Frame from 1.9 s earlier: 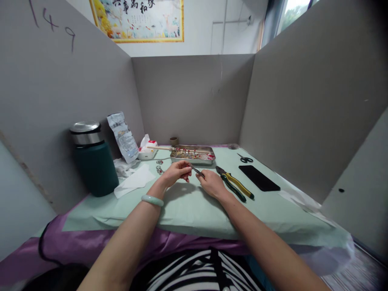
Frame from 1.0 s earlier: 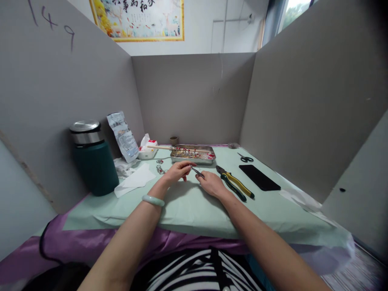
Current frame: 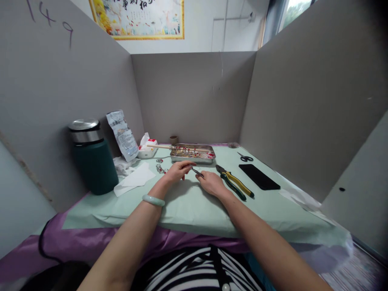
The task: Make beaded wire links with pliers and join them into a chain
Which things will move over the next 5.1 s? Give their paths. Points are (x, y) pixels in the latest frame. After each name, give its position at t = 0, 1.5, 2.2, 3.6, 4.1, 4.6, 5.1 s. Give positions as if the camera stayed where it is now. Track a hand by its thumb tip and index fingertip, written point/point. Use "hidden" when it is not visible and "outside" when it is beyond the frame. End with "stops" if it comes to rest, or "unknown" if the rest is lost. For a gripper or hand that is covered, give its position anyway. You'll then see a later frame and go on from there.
right hand: (197, 175)/(200, 179) (196, 176)/(199, 180) (196, 177)/(199, 182) (192, 172)/(193, 183) stops

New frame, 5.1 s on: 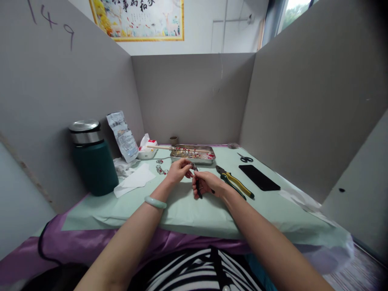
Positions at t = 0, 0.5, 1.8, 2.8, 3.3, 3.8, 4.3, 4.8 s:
left hand: (194, 165)/(192, 166) (194, 166)/(192, 167) (192, 163)/(190, 165) (195, 167)/(194, 168) (193, 157)/(195, 159) (193, 158)/(197, 157) (191, 157)/(199, 155) (186, 154)/(202, 152)
right hand: (193, 172)/(193, 182) (193, 172)/(193, 182) (197, 176)/(200, 179) (193, 172)/(196, 167) (197, 168)/(198, 164) (197, 170)/(196, 164) (195, 171)/(193, 167) (192, 172)/(191, 168)

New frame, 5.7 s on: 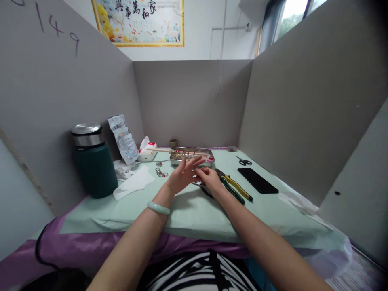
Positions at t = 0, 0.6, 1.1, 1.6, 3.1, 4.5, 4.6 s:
left hand: (184, 156)/(202, 156) (180, 155)/(200, 155) (177, 154)/(197, 153) (175, 153)/(198, 154) (175, 153)/(197, 154) (196, 167)/(196, 166) (196, 167)/(196, 165)
right hand: (195, 169)/(197, 174) (192, 173)/(194, 177) (195, 171)/(195, 172) (191, 176)/(191, 174) (200, 167)/(199, 168) (197, 170)/(197, 169) (198, 170)/(198, 169)

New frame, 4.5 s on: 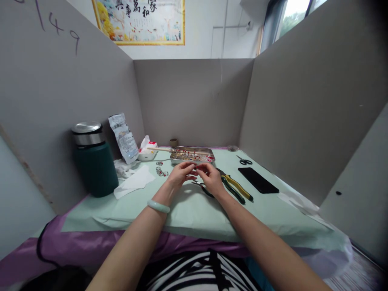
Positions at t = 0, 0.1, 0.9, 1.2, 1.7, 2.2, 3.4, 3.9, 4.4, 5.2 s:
beaded wire link: (196, 167) (196, 166) (197, 167) (198, 168) (196, 170) (167, 172) hidden hidden hidden hidden
beaded wire link: hidden hidden hidden hidden hidden hidden hidden hidden (161, 167) (190, 168)
left hand: (197, 166)/(196, 165) (196, 166)/(196, 165) (196, 166)/(197, 167) (195, 166)/(195, 167) (197, 169)/(195, 170) (168, 171)/(167, 170) (167, 176)/(169, 175) (161, 177)/(164, 176) (162, 176)/(164, 173) (191, 170)/(190, 169)

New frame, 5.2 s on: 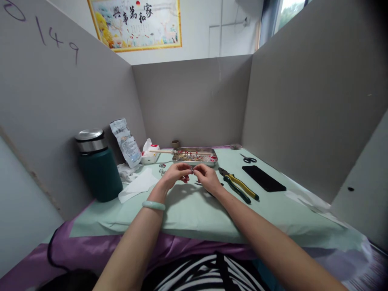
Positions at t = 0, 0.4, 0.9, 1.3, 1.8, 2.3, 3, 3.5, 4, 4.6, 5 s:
small black-handled pliers: (202, 185) (202, 185) (202, 185) (202, 185) (202, 185) (202, 185) (205, 186) (200, 172) (198, 174) stops
beaded wire link: (192, 170) (193, 171) (166, 171) hidden hidden hidden hidden hidden hidden hidden hidden
beaded wire link: hidden hidden hidden (164, 172) (180, 169) (192, 172) (187, 167) stops
left hand: (193, 172)/(192, 170) (193, 171)/(192, 173) (166, 171)/(166, 171) (164, 176)/(165, 174) (180, 168)/(179, 170) (193, 173)/(191, 174) (186, 164)/(189, 169) (191, 169)/(187, 164) stops
right hand: (195, 171)/(194, 172) (195, 170)/(194, 173) (196, 171)/(195, 174) (196, 171)/(195, 174) (195, 171)/(194, 173) (193, 170)/(193, 173) (208, 188)/(207, 187) (203, 169)/(197, 170) (198, 178)/(195, 175) stops

